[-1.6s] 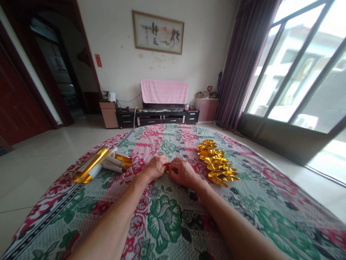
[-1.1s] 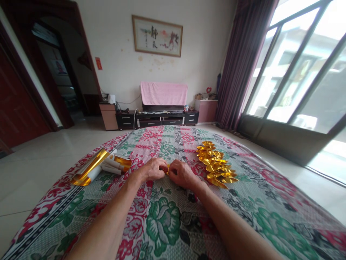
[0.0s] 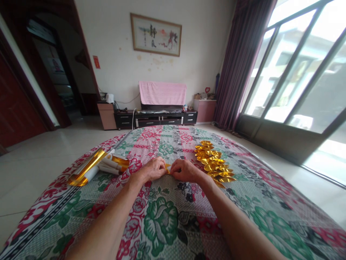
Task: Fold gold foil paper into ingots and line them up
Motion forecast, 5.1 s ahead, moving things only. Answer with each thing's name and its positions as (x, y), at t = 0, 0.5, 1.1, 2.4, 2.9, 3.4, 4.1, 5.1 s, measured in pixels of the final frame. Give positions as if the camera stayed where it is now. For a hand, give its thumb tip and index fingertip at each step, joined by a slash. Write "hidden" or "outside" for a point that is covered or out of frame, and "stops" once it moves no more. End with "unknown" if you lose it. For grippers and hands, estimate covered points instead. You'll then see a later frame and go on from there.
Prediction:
left hand: (165, 170)/(164, 174) (166, 170)/(163, 175) (166, 170)/(163, 174) (164, 171)/(166, 170) stops
right hand: (176, 173)/(172, 178) (176, 174)/(172, 179) (177, 174)/(171, 178) (176, 174)/(167, 177) (168, 169)/(172, 176) (168, 169)/(168, 168) (171, 167)/(168, 166) (170, 167)/(165, 166)

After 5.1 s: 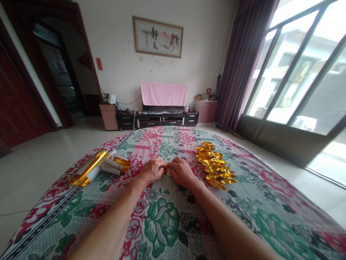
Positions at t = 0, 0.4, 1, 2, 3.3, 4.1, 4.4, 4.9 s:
left hand: (163, 168)/(168, 169) (166, 172)/(167, 173) (161, 169)/(166, 170) (160, 168)/(166, 171) (157, 169)/(165, 169) (161, 167)/(166, 170) (159, 168)/(166, 168) (162, 164)/(166, 161)

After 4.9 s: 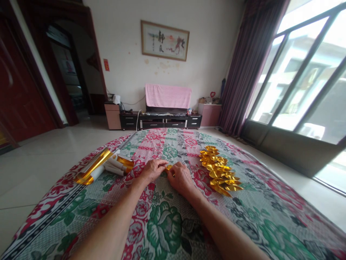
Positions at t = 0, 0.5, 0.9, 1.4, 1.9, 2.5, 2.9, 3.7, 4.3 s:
left hand: (165, 167)/(169, 163) (164, 168)/(169, 169) (162, 169)/(168, 171) (164, 170)/(168, 171) (163, 169)/(168, 170) (159, 169)/(168, 171) (158, 170)/(168, 171) (164, 170)/(167, 171) (164, 170)/(167, 170)
right hand: (170, 171)/(170, 174) (170, 172)/(168, 172) (169, 173)/(167, 173) (171, 173)/(170, 174) (172, 173)/(171, 174) (171, 172)/(171, 174) (171, 172)/(170, 174) (171, 171)/(171, 174) (177, 170)/(174, 170)

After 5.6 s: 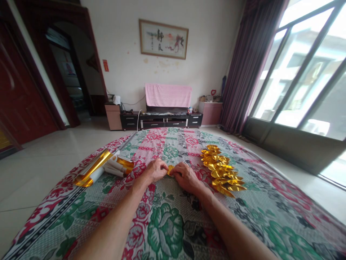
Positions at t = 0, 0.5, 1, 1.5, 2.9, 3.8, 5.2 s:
right hand: (175, 172)/(169, 175) (177, 176)/(167, 175) (177, 178)/(166, 176) (177, 178)/(166, 176) (178, 172)/(174, 171) (178, 176)/(172, 173) (177, 168)/(173, 167)

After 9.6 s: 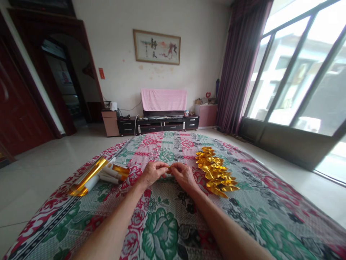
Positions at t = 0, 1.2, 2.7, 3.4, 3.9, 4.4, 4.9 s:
right hand: (172, 168)/(169, 170) (171, 169)/(169, 172) (171, 169)/(169, 172) (167, 171)/(166, 168) (168, 170)/(168, 177) stops

